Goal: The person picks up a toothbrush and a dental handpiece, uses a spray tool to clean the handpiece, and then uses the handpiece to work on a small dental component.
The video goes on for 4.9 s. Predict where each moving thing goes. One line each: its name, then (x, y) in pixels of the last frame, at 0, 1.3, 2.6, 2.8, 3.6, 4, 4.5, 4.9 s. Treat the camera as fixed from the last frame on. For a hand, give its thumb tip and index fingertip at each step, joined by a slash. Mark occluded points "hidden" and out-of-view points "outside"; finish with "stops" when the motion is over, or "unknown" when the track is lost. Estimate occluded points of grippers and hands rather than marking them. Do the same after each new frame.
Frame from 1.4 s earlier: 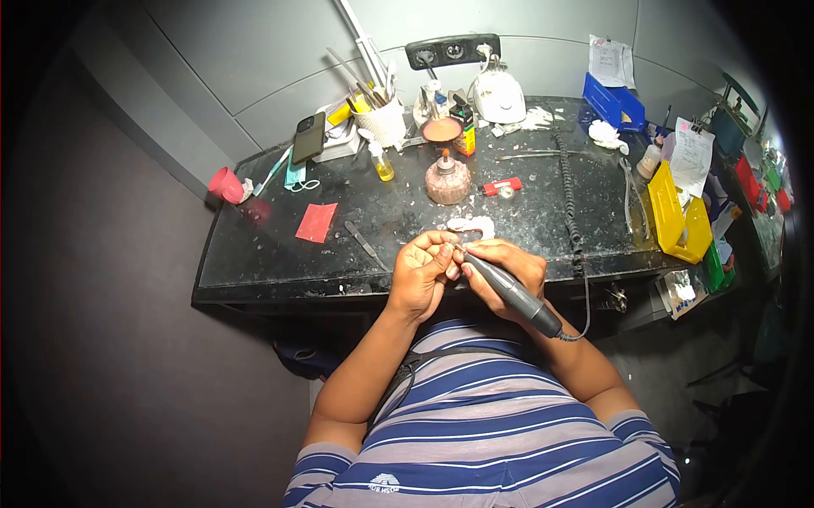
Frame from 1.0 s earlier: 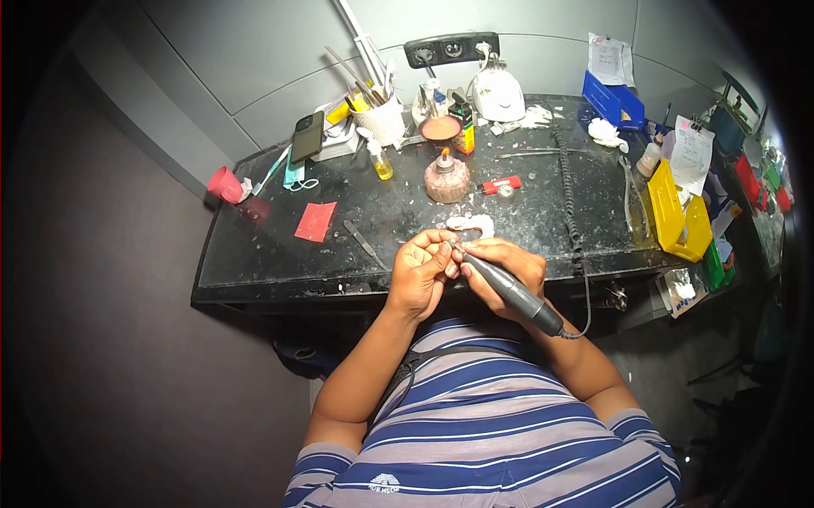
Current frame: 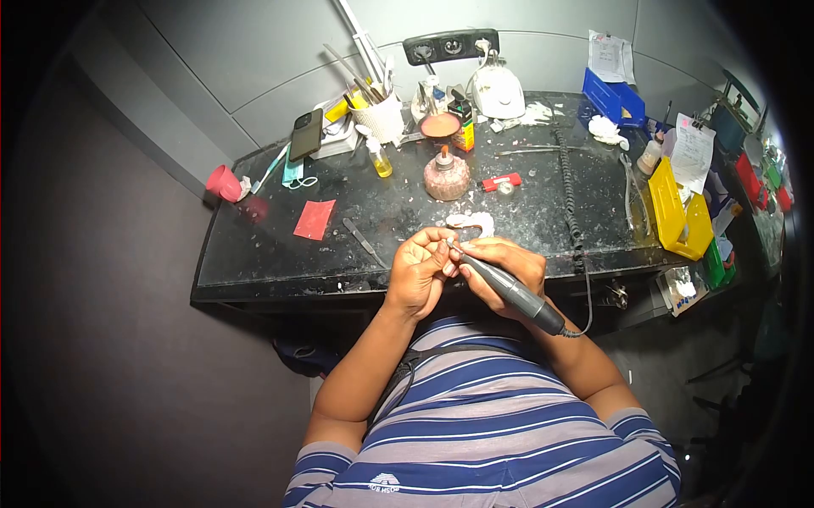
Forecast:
dark grey dental handpiece: (514, 292) (589, 214) (501, 269) (499, 270) (500, 290) stops
right hand: (468, 262)/(469, 246) (560, 213)/(576, 243) (455, 238)/(458, 214) (455, 238)/(459, 214) (461, 252)/(474, 241) (459, 255)/(470, 245) stops

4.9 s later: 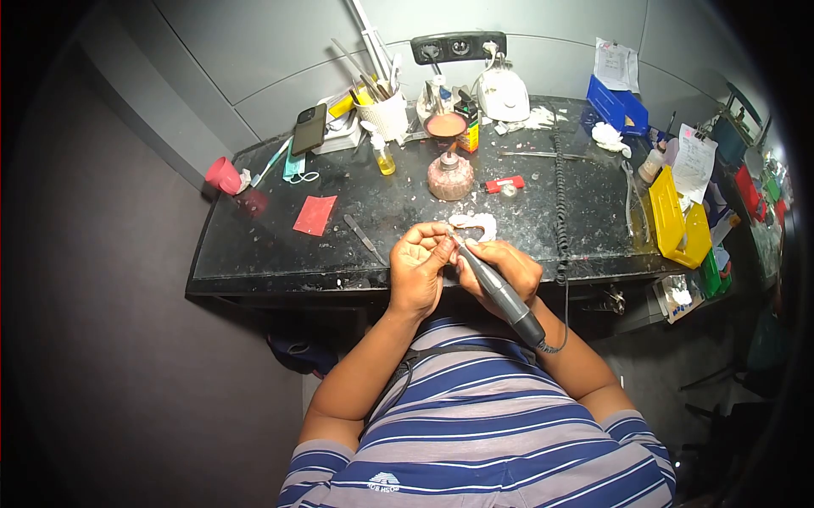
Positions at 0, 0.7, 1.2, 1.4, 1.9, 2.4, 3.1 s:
dark grey dental handpiece: (502, 295) (503, 292) (503, 292) (504, 291) (504, 292) (522, 286) (513, 295)
right hand: (463, 257)/(473, 246) (463, 255)/(473, 244) (463, 258)/(472, 246) (464, 257)/(472, 246) (464, 256)/(473, 243) (477, 250)/(487, 236) (467, 261)/(473, 248)

